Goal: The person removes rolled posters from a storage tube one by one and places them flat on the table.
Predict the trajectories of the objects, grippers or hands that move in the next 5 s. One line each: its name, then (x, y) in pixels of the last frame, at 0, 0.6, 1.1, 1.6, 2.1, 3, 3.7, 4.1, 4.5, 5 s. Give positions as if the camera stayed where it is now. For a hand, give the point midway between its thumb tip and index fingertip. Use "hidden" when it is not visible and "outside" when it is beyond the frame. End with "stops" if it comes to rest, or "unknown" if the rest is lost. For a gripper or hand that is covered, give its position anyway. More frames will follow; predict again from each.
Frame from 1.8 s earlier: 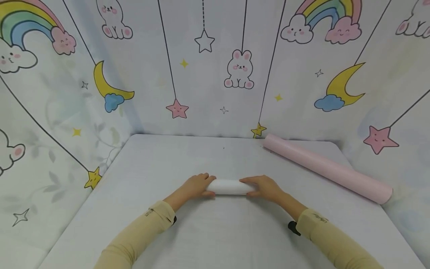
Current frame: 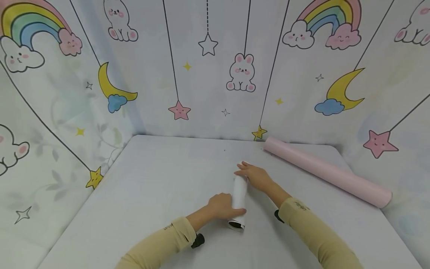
white-backed poster with two dark photos: (239, 198) (239, 193) (238, 192) (237, 193) (236, 194) (231, 194) (231, 193) (233, 194) stops
left hand: (239, 210) (240, 206) (238, 204) (237, 192) (233, 193) (225, 200) stops
right hand: (244, 176) (243, 171) (241, 175) (236, 185) (233, 186) (227, 192) (226, 191) (232, 192) (237, 193) (242, 198)

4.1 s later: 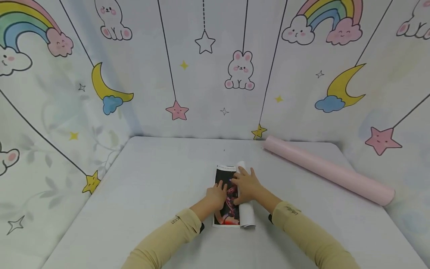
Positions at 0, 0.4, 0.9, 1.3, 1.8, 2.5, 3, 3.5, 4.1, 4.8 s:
white-backed poster with two dark photos: (234, 195) (236, 195) (237, 196) (240, 196) (245, 196) (247, 197) (242, 197) (237, 196) stops
left hand: (226, 202) (226, 202) (226, 201) (225, 202) (225, 205) (222, 204) (210, 202) (203, 201) stops
right hand: (233, 193) (238, 194) (243, 199) (249, 198) (262, 198) (269, 199) (271, 199) (275, 200) stops

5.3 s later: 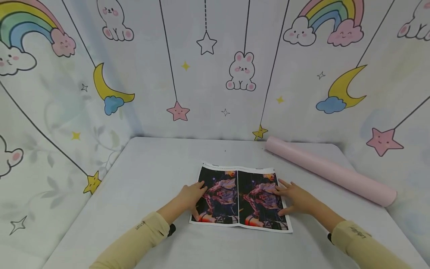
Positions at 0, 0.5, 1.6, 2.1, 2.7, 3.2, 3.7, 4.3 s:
white-backed poster with two dark photos: (239, 197) (233, 197) (233, 190) (235, 191) (236, 192) (238, 196) stops
left hand: (204, 204) (206, 200) (221, 214) (217, 214) (217, 215) (217, 222) stops
right hand: (277, 203) (273, 214) (253, 226) (247, 224) (252, 201) (256, 182) (256, 177) (257, 177)

